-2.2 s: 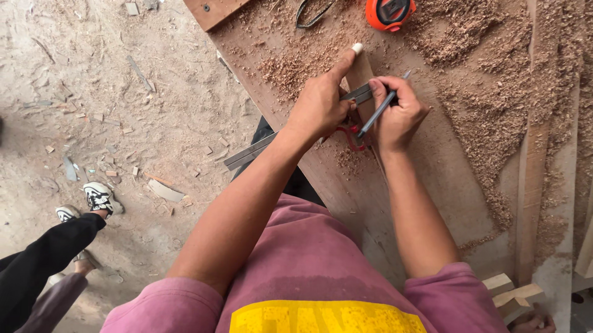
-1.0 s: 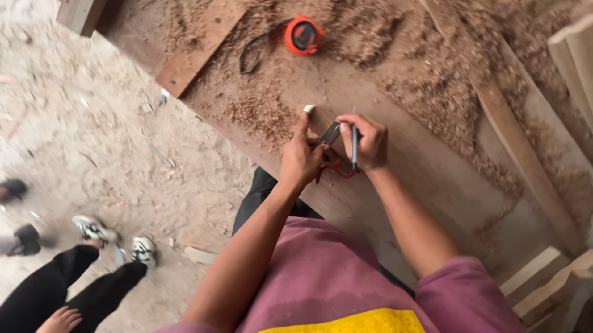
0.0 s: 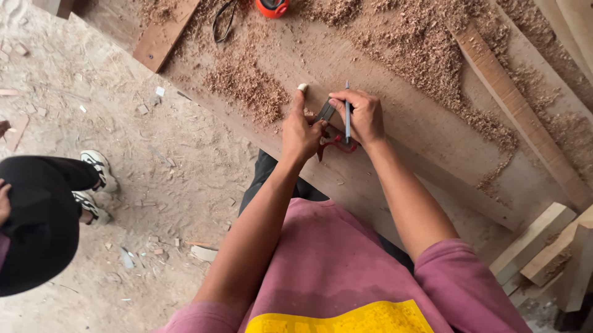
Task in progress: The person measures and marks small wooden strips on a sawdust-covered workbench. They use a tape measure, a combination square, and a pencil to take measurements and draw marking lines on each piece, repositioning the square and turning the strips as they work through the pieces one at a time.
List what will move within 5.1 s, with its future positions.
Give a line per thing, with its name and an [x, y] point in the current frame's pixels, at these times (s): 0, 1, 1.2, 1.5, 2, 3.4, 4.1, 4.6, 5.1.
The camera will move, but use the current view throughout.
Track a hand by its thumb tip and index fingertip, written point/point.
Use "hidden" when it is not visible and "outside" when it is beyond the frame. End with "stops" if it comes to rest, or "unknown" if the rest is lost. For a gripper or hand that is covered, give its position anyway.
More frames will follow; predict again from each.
combination square with red head: [321, 125] [323, 124] [325, 123] [324, 122] [324, 128] [325, 131] [245, 180] [274, 110] [278, 93]
grey pen: [347, 116] [357, 115] [372, 113] [370, 96] [354, 79] [342, 76] [373, 145] [376, 144] [284, 135]
long tan wooden strip: [412, 162] [413, 158] [418, 158] [434, 165] [395, 150] [382, 143] [413, 157] [419, 156] [424, 161]
left hand: [322, 122]/[296, 88] [325, 123]/[302, 87] [326, 123]/[304, 88] [328, 124]/[307, 86] [327, 124]/[306, 86] [325, 126]/[305, 87] [266, 165]/[269, 152] [315, 121]/[331, 121] outside
right hand: [330, 100]/[333, 94] [340, 94]/[339, 89] [350, 88]/[348, 75] [340, 96]/[343, 92] [327, 95]/[340, 101] [324, 93]/[335, 100] [359, 139]/[368, 112] [362, 133]/[384, 117] [281, 121]/[298, 117]

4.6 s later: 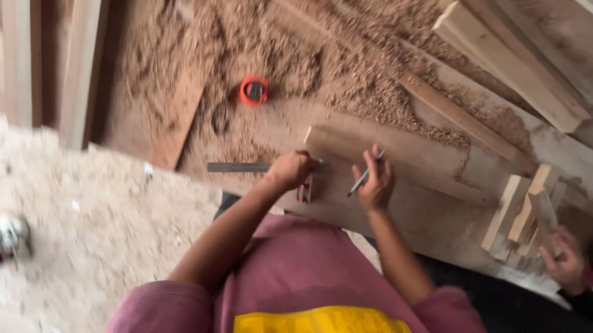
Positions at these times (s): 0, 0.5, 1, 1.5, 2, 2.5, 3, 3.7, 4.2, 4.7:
combination square with red head: [273, 169] [274, 156] [266, 151] [229, 135] [216, 132] stops
grey pen: [365, 174] [286, 186] [289, 177] [258, 160] [330, 199] [389, 231] [360, 207] [405, 215] [428, 219] [430, 219]
orange tape measure: [254, 91] [254, 91] [254, 91] [254, 91] [254, 91] [254, 91] [302, 143] [339, 218] [282, 181] [244, 152]
light brown wooden strip: [83, 65] [83, 65] [72, 20] [237, 56] [318, 189] [347, 185] [365, 187] stops
left hand: [309, 167]/[322, 163] [140, 75]/[105, 52] [104, 66]/[106, 63] [178, 124]/[174, 96] [299, 190]/[326, 183] [266, 111]/[236, 70] [312, 146]/[304, 138] [346, 230]/[342, 222] [308, 177]/[299, 175] [276, 157]/[264, 151]
right hand: [350, 167]/[364, 151] [280, 175]/[294, 169] [282, 163]/[294, 157] [259, 137]/[269, 137] [391, 205]/[395, 217] [394, 209]/[403, 220] [359, 199]/[360, 184] [417, 247]/[417, 247] [420, 214]/[420, 225] [418, 208]/[422, 222]

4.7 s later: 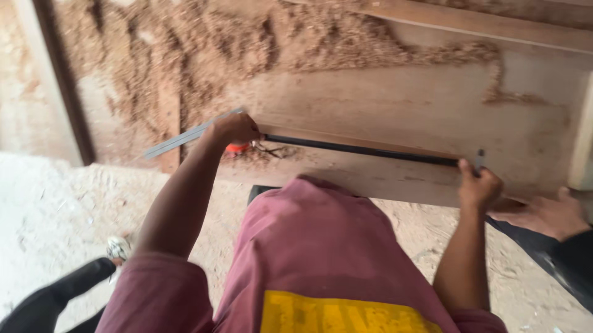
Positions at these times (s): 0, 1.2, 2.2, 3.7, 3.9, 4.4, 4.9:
orange tape measure: [238, 143] [218, 134] [205, 145] [233, 159] [258, 165] [267, 166] [276, 167]
left hand: [268, 139]/[260, 137] [241, 128]/[239, 133] [222, 125]/[225, 131] [219, 130]/[230, 120] [55, 116]/[1, 100] [5, 126]/outside [29, 110]/[12, 99]
right hand: [459, 153]/[471, 170] [470, 152]/[472, 170] [383, 130]/[410, 116] [232, 120]/[233, 129] [248, 121]/[258, 137] [281, 125]/[288, 139] [271, 131]/[280, 151]

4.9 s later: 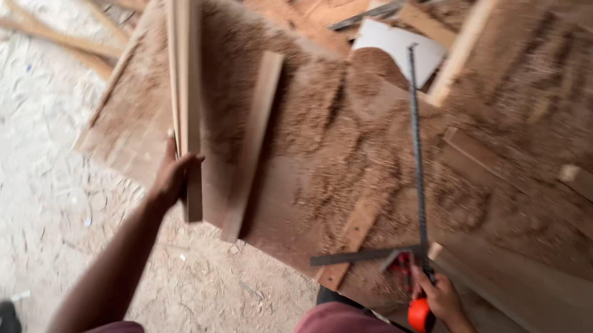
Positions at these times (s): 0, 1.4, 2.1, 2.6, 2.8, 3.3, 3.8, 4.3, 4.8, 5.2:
grey pen: hidden hidden hidden [498, 303] [482, 321] [486, 318] [546, 317] outside outside outside
orange tape measure: [421, 314] outside [485, 308] [442, 328] outside [425, 313] hidden hidden hidden hidden
pair of pale and reddish wooden strips: [180, 83] [476, 332] [565, 310] [550, 299] stops
thick brown wooden strip: [193, 97] outside [437, 255] [306, 161] [324, 178] [353, 197] stops
left hand: [202, 159]/[178, 132] outside [466, 303]/[455, 269] [311, 163]/[294, 153] [307, 192]/[291, 153] [387, 254]/[384, 233] outside/[418, 323] outside [442, 313]/[452, 300] outside/[495, 316]
right hand: [416, 267]/[419, 291] outside [464, 280]/[478, 270] [490, 299]/[456, 275] [481, 313]/[451, 290] [482, 312]/[452, 288] [534, 303]/[521, 299] outside [563, 331]/outside [486, 322]/outside

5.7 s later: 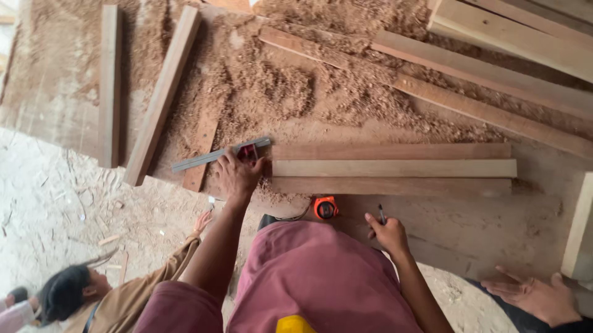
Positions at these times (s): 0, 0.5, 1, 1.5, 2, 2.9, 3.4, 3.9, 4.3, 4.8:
combination square with red head: [233, 153] [327, 175] [351, 189] [335, 186] [343, 152] [414, 122] [480, 122] [476, 118] [476, 114] [466, 116]
grey pen: [382, 216] [402, 216] [425, 215] [449, 215] [432, 192] [479, 172] stops
light brown wooden strip: [391, 186] [391, 186] [391, 186] [333, 197] [334, 184] [349, 165] [349, 165] [344, 163] [347, 162] [340, 156]
left hand: [261, 161]/[226, 145] [326, 216]/[331, 191] [344, 217]/[346, 194] [322, 217]/[332, 194] [339, 184]/[348, 166] [411, 161]/[418, 138] [466, 158]/[480, 148] [462, 156]/[470, 150] [455, 153]/[465, 143] [431, 170]/[429, 144]
right hand: [366, 216]/[371, 229] [366, 217]/[358, 203] [404, 196]/[401, 196] [419, 209]/[460, 212] [423, 203]/[435, 178] [455, 177]/[483, 152] [458, 171]/[473, 163] [465, 168]/[467, 168] [457, 168]/[474, 163] [452, 165]/[467, 161]

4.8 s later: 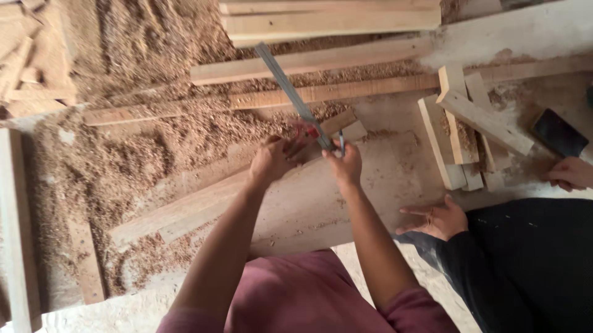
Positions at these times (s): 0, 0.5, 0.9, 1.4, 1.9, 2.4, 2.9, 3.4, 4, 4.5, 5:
combination square with red head: [298, 106] [288, 138] [240, 138] [198, 133] [193, 137] [192, 140] [196, 132] [194, 141] [180, 165] [174, 163] [215, 148]
grey pen: [342, 144] [333, 176] [334, 179] [307, 192] [316, 204] [312, 224] [315, 235] [322, 237] [329, 218] [327, 230] [322, 240]
light brown wooden strip: [222, 192] [212, 203] [213, 206] [275, 157] [279, 176] [279, 192] [276, 199] [277, 200] [274, 199] [271, 203] [283, 207]
left hand: [307, 162]/[294, 140] [286, 182]/[275, 172] [281, 178]/[286, 169] [255, 188]/[269, 162] [248, 196]/[264, 171] [244, 206]/[255, 197] [237, 209]/[243, 200] [246, 217]/[255, 205] [248, 224]/[263, 204] [240, 228]/[253, 197] [253, 207]/[260, 198]
right hand: [320, 148]/[332, 138] [311, 174]/[318, 164] [304, 183]/[315, 160] [278, 199]/[300, 146] [277, 204]/[288, 168] [270, 220]/[290, 178] [288, 215]/[287, 190] [292, 219]/[290, 192] [294, 211]/[283, 189] [283, 218]/[280, 196] [283, 225]/[288, 192]

